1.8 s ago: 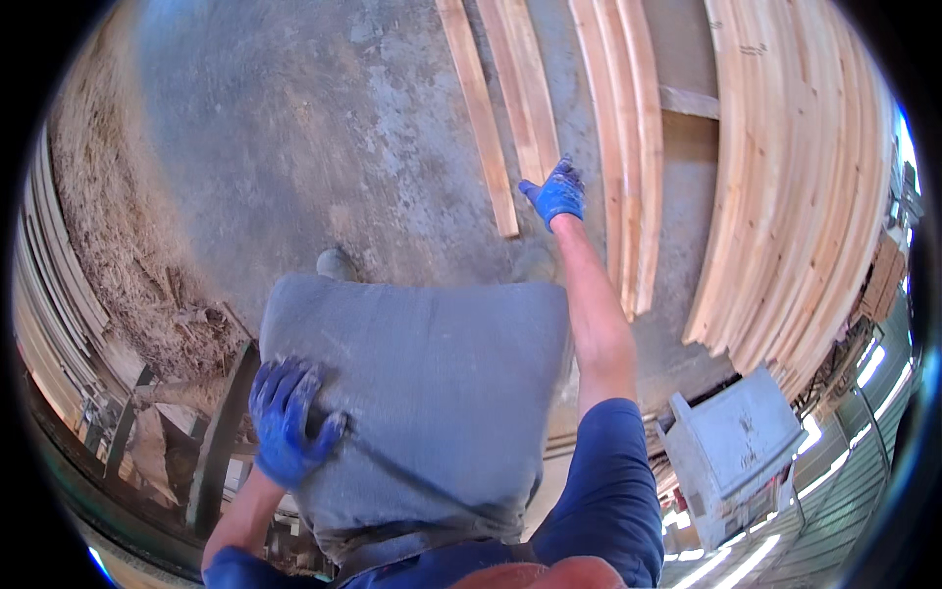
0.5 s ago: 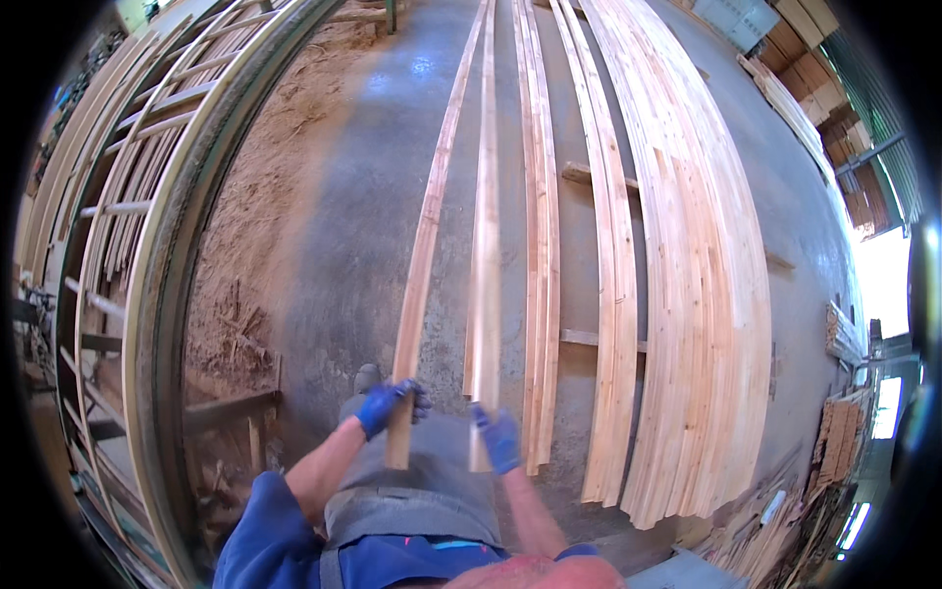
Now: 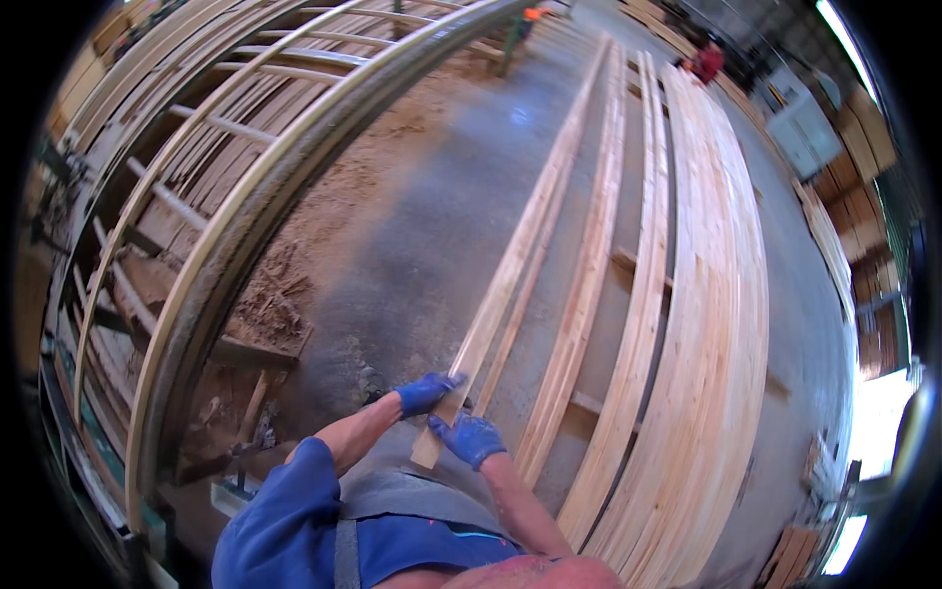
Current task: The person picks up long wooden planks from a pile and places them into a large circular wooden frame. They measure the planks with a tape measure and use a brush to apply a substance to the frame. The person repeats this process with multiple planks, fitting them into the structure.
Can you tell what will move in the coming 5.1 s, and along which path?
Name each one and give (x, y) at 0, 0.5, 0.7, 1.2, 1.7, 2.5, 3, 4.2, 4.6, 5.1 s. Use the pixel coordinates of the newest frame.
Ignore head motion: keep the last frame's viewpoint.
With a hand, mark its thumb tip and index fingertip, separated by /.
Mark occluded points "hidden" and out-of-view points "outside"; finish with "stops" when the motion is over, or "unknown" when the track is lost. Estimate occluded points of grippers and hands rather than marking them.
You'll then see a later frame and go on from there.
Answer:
long pinkish wooden plank: (514, 253) (423, 240) (412, 246) (431, 224) (447, 202) (433, 200) (441, 170) (455, 192) (474, 206) (473, 261)
long pale wooden plank: (517, 265) (397, 219) (392, 217) (436, 187) (454, 160) (433, 154) (452, 134) (485, 178) (492, 208) (483, 273)
left hand: (460, 374)/(468, 389) (312, 361)/(318, 367) (271, 386)/(280, 392) (271, 357)/(280, 363) (338, 236)/(346, 245) (287, 285)/(290, 312) (320, 244)/(328, 266) (324, 327)/(350, 353) (352, 364)/(381, 392) (388, 404)/(406, 423)
right hand: (432, 421)/(451, 419) (374, 356)/(377, 365) (392, 285)/(384, 296) (389, 229)/(387, 256) (383, 220)/(379, 245) (370, 204)/(368, 234) (385, 204)/(371, 227) (389, 277)/(379, 294) (383, 332)/(381, 342) (402, 374)/(402, 386)

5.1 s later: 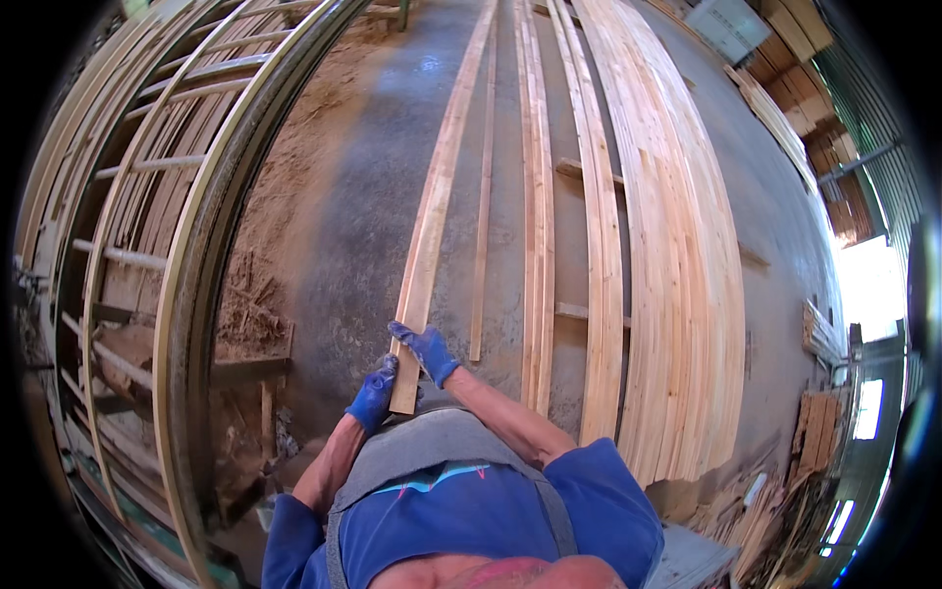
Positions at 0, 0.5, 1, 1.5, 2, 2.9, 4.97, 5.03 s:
long pinkish wooden plank: (425, 206) (506, 220) (506, 188) (500, 214) (505, 212) (508, 208) (503, 232) (500, 232)
long pale wooden plank: (439, 209) (518, 224) (518, 192) (514, 216) (518, 216) (519, 210) (514, 235) (511, 236)
left hand: (391, 357)/(413, 370) (489, 371)/(499, 383) (498, 357)/(506, 369) (492, 364)/(494, 377) (485, 367)/(488, 379) (499, 371)/(497, 382) (478, 377)/(487, 385) (485, 372)/(498, 384)
right hand: (395, 326)/(398, 337) (490, 346)/(487, 343) (497, 327)/(492, 328) (489, 329)/(484, 328) stops

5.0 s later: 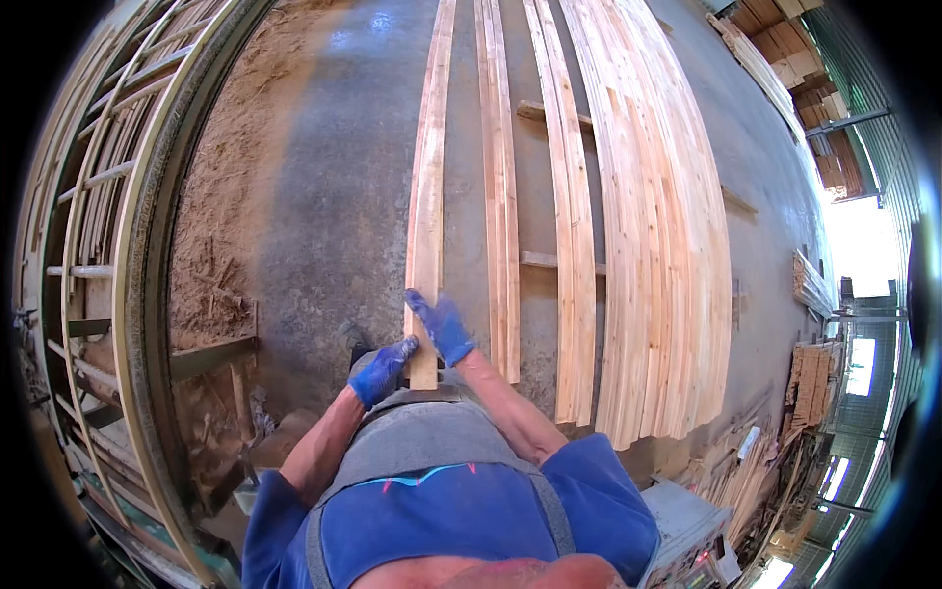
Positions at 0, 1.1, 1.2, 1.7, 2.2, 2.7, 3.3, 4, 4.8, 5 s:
long pinkish wooden plank: (418, 184) (329, 217) (319, 221) (309, 168) (292, 184) (302, 191) (317, 149) (321, 99) (324, 36) (272, 36)
long pale wooden plank: (431, 187) (308, 215) (303, 217) (318, 137) (328, 116) (499, 118) stops
left hand: (409, 341)/(429, 353) (265, 477)/(250, 464) (245, 414)/(230, 395) (248, 246)/(248, 254) (207, 310)/(197, 322) (207, 402)/(209, 404) (215, 334)/(203, 331) (199, 310)/(193, 306) (213, 286)/(210, 283) (160, 278)/(154, 274)
right hand: (406, 293)/(415, 297) (283, 252)/(280, 266) (275, 255)/(273, 270) (299, 159)/(294, 179) (318, 147)/(309, 163) (415, 204)/(426, 210) (252, 153)/(250, 163) (290, 58)/(286, 70) (271, 5)/(276, 12) outside/(228, 1)

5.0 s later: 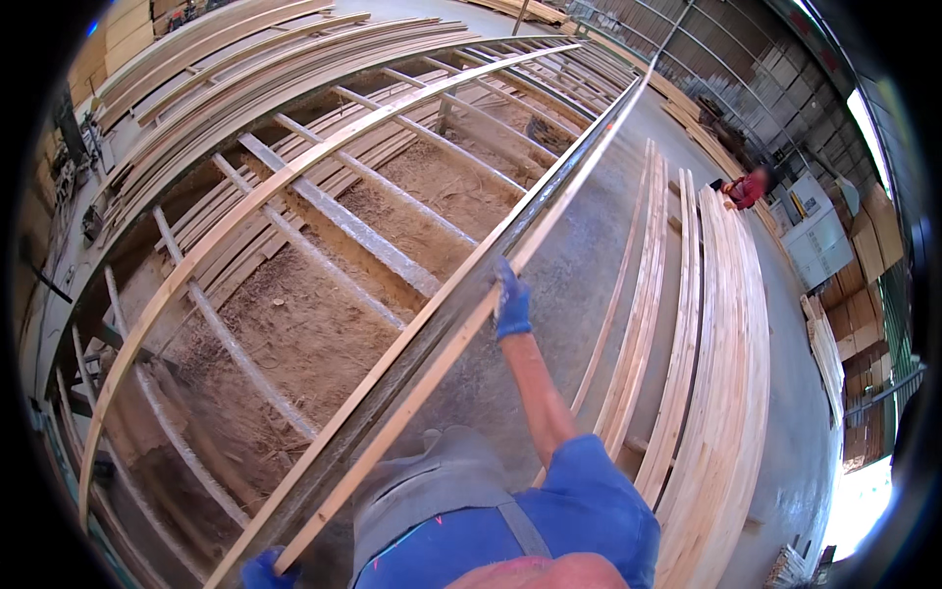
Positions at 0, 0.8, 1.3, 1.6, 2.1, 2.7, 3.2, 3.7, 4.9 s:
long pinkish wooden plank: (493, 297) (275, 368) (201, 462) (210, 458) (284, 318) stops
white box-shaped glue applicator with handle: outside outside outside outside outside outside hidden (126, 563) (126, 533)
left hand: (290, 570)/(276, 549) (209, 495)/(198, 493) (197, 465)/(176, 457) (184, 529)/(160, 500) unknown
right hand: (503, 257)/(498, 267) (337, 268)/(341, 284) (275, 360)/(254, 346) (281, 352)/(266, 343) outside outside unknown

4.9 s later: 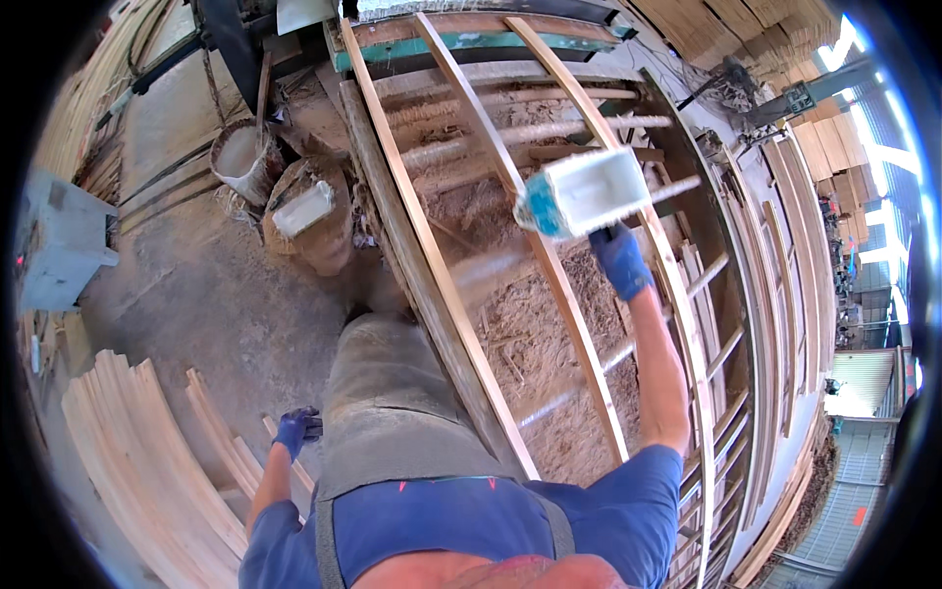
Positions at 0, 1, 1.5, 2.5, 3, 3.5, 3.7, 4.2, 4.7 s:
white box-shaped glue applicator with handle: (584, 194) (668, 563) outside outside outside outside outside stops
left hand: (309, 409)/(317, 411) (438, 562)/(436, 560) outside outside outside outside outside outside outside
right hand: (589, 228)/(592, 221) (656, 555)/(661, 546) outside outside outside outside outside stops

